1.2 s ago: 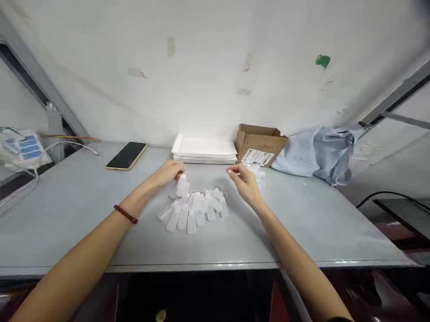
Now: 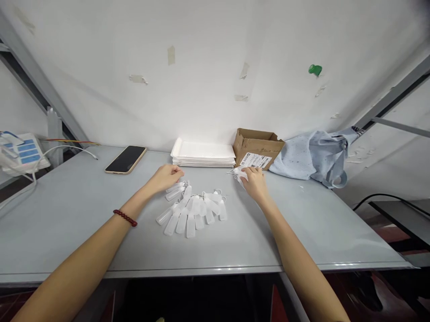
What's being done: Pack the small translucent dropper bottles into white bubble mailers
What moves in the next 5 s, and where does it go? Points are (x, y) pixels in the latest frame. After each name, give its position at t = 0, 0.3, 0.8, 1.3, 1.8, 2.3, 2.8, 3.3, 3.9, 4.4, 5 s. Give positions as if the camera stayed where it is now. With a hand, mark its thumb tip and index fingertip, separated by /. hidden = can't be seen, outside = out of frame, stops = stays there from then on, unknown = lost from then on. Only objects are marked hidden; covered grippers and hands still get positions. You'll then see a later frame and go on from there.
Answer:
small translucent dropper bottle: (244, 175) (244, 174) (228, 173) (221, 177) (223, 177) (222, 178) (222, 178) (222, 181) (219, 186) stops
left hand: (184, 173)/(181, 179) (187, 171)/(185, 176) (201, 179)/(202, 178) (205, 180)/(203, 189) (205, 179)/(205, 185) (206, 178)/(206, 186) (205, 178)/(205, 186) (206, 179)/(205, 187) (207, 181)/(204, 193) (208, 184)/(204, 195) (205, 179)/(203, 190)
right hand: (243, 177)/(240, 172) (244, 175)/(240, 170) (229, 176)/(229, 170) (224, 180)/(223, 174) (226, 180)/(225, 173) (225, 181)/(224, 175) (225, 182)/(224, 176) (222, 184)/(223, 179) (218, 188)/(224, 191) stops

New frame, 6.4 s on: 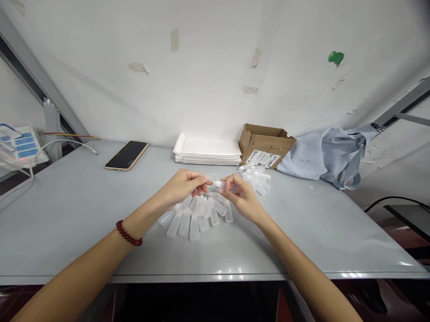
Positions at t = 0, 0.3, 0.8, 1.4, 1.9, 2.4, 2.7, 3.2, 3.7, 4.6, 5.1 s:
small translucent dropper bottle: (221, 184) (221, 184) (221, 186) (207, 183) (173, 196) (175, 195) (175, 195) (175, 195) hidden hidden hidden
small translucent dropper bottle: hidden hidden hidden hidden hidden (250, 174) (251, 176) (244, 172) (228, 178) (227, 182) (228, 182)
left hand: (210, 177)/(211, 189) (210, 179)/(209, 189) (212, 182)/(211, 192) (198, 170)/(196, 178) (175, 182)/(165, 182) unknown
right hand: (220, 189)/(229, 192) (222, 188)/(228, 192) (221, 190)/(227, 194) (220, 192)/(212, 187) (236, 177)/(231, 175) (251, 176)/(250, 174) (248, 181)/(251, 178) (239, 173)/(239, 177) (226, 181)/(225, 185) (226, 184)/(224, 189) (226, 184)/(225, 189)

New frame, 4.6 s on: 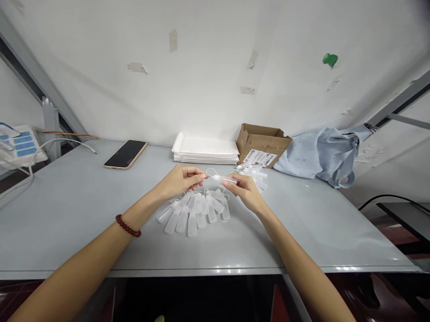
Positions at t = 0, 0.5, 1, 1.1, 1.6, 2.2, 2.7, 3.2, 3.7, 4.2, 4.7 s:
right hand: (223, 182)/(221, 187) (223, 182)/(222, 187) (222, 182)/(222, 187) (222, 182)/(222, 187) (222, 183)/(221, 188) (220, 184)/(221, 190) (218, 187)/(218, 192) stops

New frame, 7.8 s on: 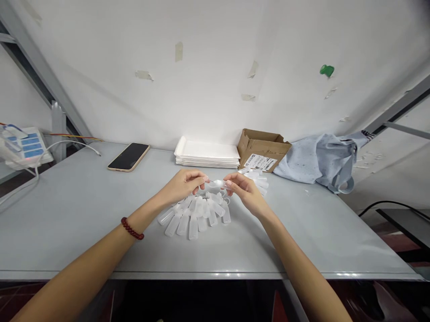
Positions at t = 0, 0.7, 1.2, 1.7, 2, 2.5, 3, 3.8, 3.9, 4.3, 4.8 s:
left hand: (208, 178)/(208, 186) (212, 181)/(212, 190) (211, 183)/(211, 191) (209, 186)/(209, 196) (209, 188)/(210, 196) (210, 189)/(210, 197) (212, 187)/(214, 194) stops

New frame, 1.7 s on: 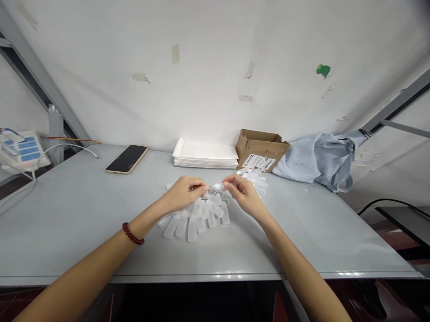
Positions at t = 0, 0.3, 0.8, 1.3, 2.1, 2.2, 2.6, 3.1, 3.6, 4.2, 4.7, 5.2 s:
right hand: (225, 182)/(223, 186) (224, 183)/(222, 187) (223, 184)/(222, 188) (228, 180)/(226, 184) (224, 184)/(223, 187) (223, 185)/(223, 187) (223, 186)/(221, 187) (224, 185)/(222, 186) (224, 187)/(222, 186) (222, 188)/(220, 188) stops

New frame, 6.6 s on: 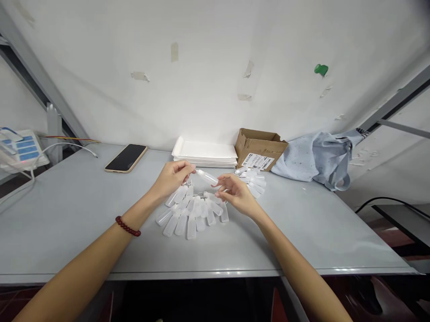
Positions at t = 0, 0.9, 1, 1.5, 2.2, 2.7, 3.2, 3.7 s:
small translucent dropper bottle: (208, 178) (180, 195) (180, 195) (180, 195) hidden hidden hidden hidden
small translucent dropper bottle: hidden (239, 179) (239, 179) (237, 180) (225, 185) (224, 188) stops
left hand: (196, 168)/(194, 177) (192, 173)/(184, 181) (194, 174)/(186, 182) (197, 176)/(191, 185) (207, 183)/(205, 188) (208, 180)/(204, 186) (209, 181)/(204, 189) (209, 181)/(203, 190)
right hand: (216, 193)/(218, 182) (242, 183)/(238, 178) (241, 183)/(236, 177) (240, 182)/(233, 175) (223, 187)/(217, 181) (220, 189)/(216, 184) stops

